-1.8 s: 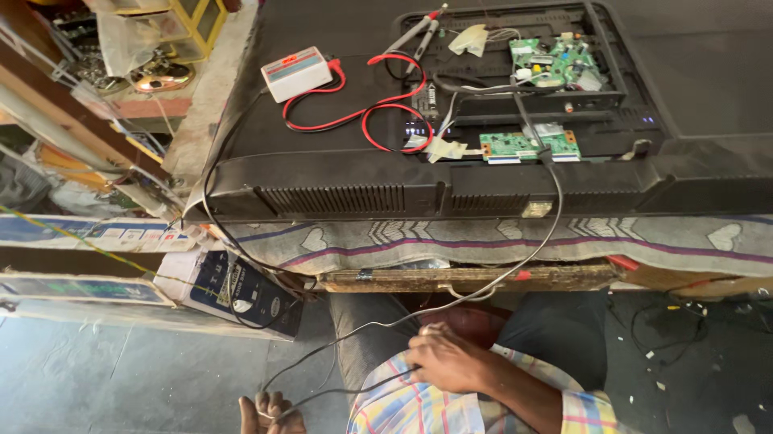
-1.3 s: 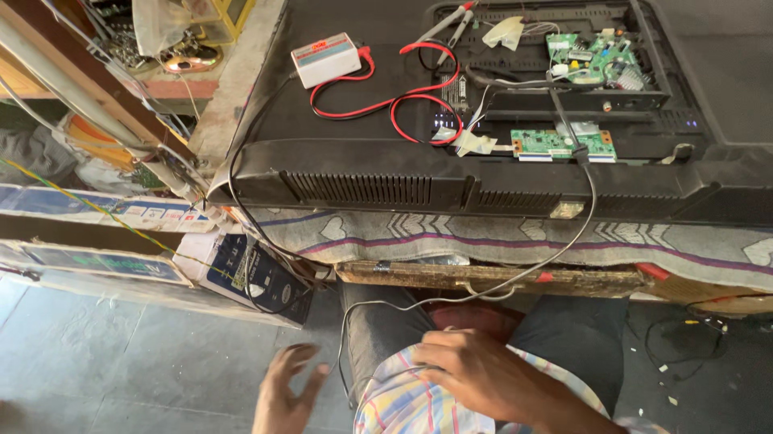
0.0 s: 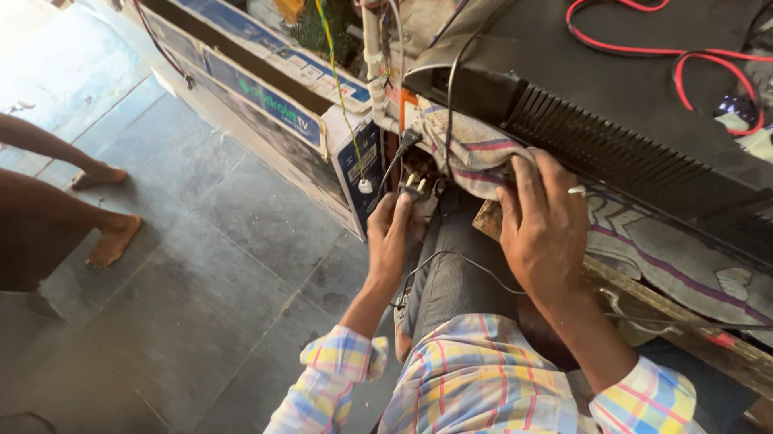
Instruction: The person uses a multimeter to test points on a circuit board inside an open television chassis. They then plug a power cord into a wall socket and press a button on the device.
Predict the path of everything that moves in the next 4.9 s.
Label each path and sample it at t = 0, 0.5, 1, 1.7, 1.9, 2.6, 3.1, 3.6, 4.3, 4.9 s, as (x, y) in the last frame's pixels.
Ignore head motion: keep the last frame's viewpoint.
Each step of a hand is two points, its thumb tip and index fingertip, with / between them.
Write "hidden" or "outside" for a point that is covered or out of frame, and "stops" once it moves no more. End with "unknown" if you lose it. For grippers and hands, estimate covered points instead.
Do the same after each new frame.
black power cord with plug: (449, 252) (436, 236) (481, 245) (490, 251) (493, 255) (498, 264) (575, 314) (555, 299) stops
grey patterned cloth with purple stripe: (676, 265) (680, 267) (684, 266) (687, 271) (685, 270) (696, 277) (724, 292) (696, 288) stops
left hand: (405, 196)/(414, 210) (404, 161)/(429, 155) (431, 181)/(428, 178) (445, 170)/(443, 168) (444, 170)/(442, 168) (447, 168)/(444, 152) (446, 167)/(440, 163) (427, 178)/(416, 154) (533, 343)/(539, 332) (534, 341)/(538, 327)
right hand: (494, 195)/(516, 156) (493, 173)/(504, 161) (499, 156)/(518, 158) (499, 157)/(517, 158) (500, 157)/(517, 161) (497, 159)/(515, 157) (496, 195)/(506, 176) (542, 338)/(536, 328) (565, 348)/(562, 343) (563, 347)/(561, 340)

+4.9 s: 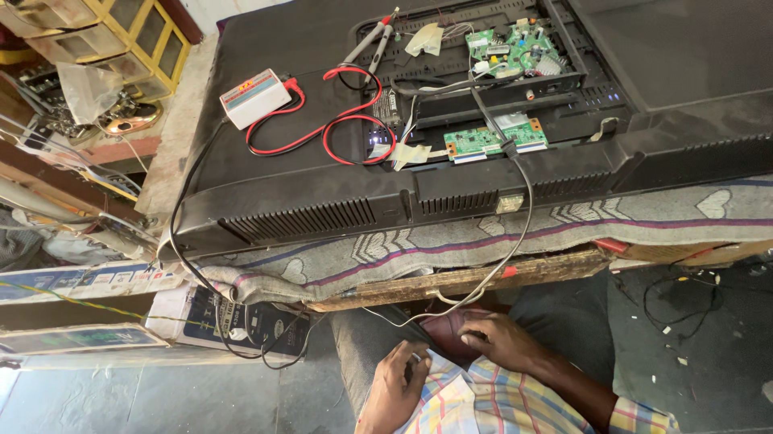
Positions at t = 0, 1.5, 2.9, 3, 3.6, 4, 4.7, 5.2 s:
grey patterned cloth with purple stripe: (489, 239) (489, 239) (476, 236) (473, 239) stops
left hand: (428, 362)/(424, 348) (412, 360)/(410, 349) (254, 301)/(214, 280) (251, 309)/(205, 283) (302, 354)/(253, 362) (398, 359)/(388, 362) (423, 349)/(418, 347) (434, 354)/(429, 336)

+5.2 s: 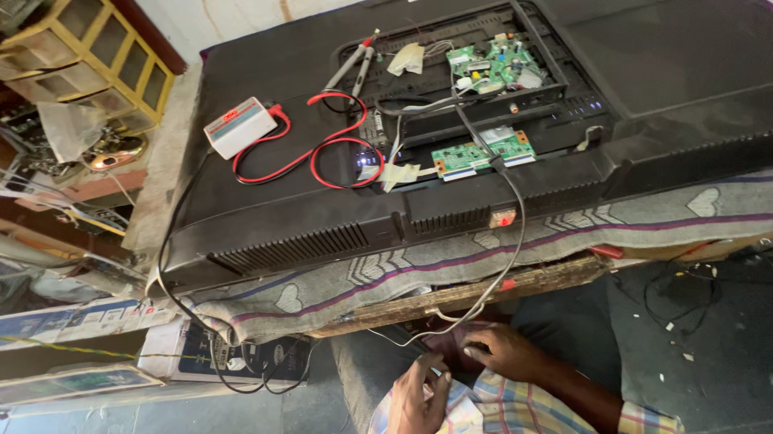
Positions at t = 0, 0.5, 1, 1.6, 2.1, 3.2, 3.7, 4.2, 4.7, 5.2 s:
right hand: (467, 353)/(467, 345) (466, 352)/(467, 347) (464, 352)/(464, 349) (466, 355)/(464, 347) (540, 231)/(581, 184) (512, 225)/(549, 172) (508, 229)/(545, 170) (510, 233)/(546, 167) (509, 232)/(541, 167) (510, 234)/(550, 166)

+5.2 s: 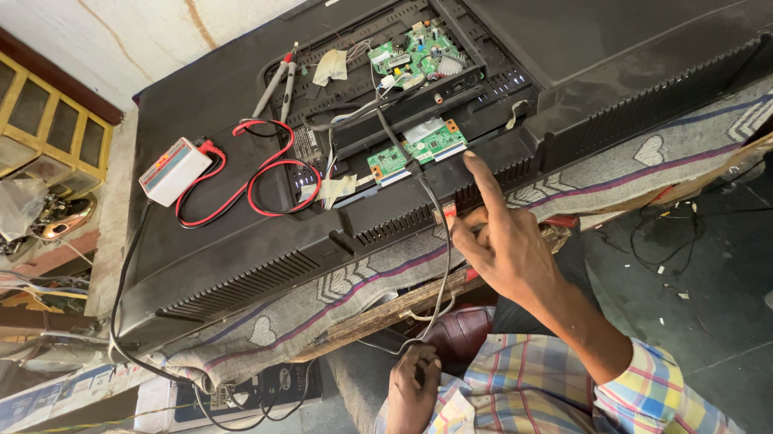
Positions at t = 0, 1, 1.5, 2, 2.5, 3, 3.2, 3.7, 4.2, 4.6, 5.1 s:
left hand: (435, 362)/(431, 350) (436, 362)/(430, 350) (438, 363)/(433, 353) (411, 300)/(404, 274) (426, 252)/(431, 231) (420, 240)/(439, 229) (425, 244)/(441, 231) stops
right hand: (458, 227)/(479, 153) (455, 224)/(478, 163) (467, 217)/(466, 184) (453, 219)/(440, 177) (446, 218)/(428, 180) (445, 215)/(429, 182) (443, 214)/(431, 182) (455, 221)/(442, 182) (454, 220)/(441, 180) (454, 220)/(442, 181) (447, 222)/(437, 183)

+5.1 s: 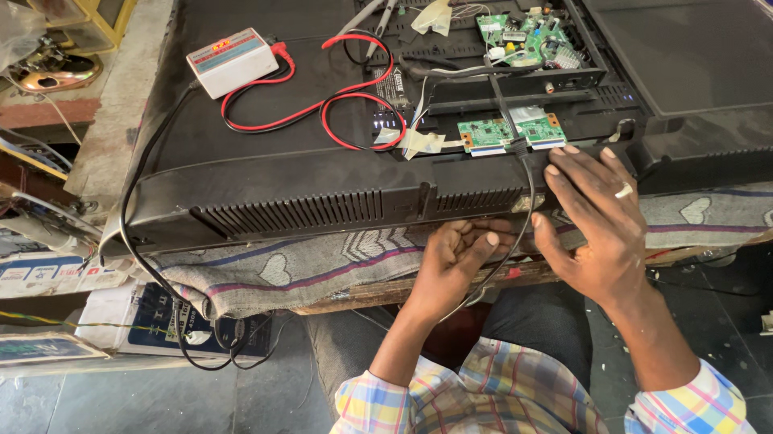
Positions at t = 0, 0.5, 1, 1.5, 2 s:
left hand: (494, 236)/(502, 222) (494, 236)/(503, 222) (482, 220)/(503, 231) stops
right hand: (537, 213)/(546, 170) (558, 242)/(552, 229) (525, 265)/(521, 250) (529, 256)/(528, 239) (574, 230)/(560, 226)

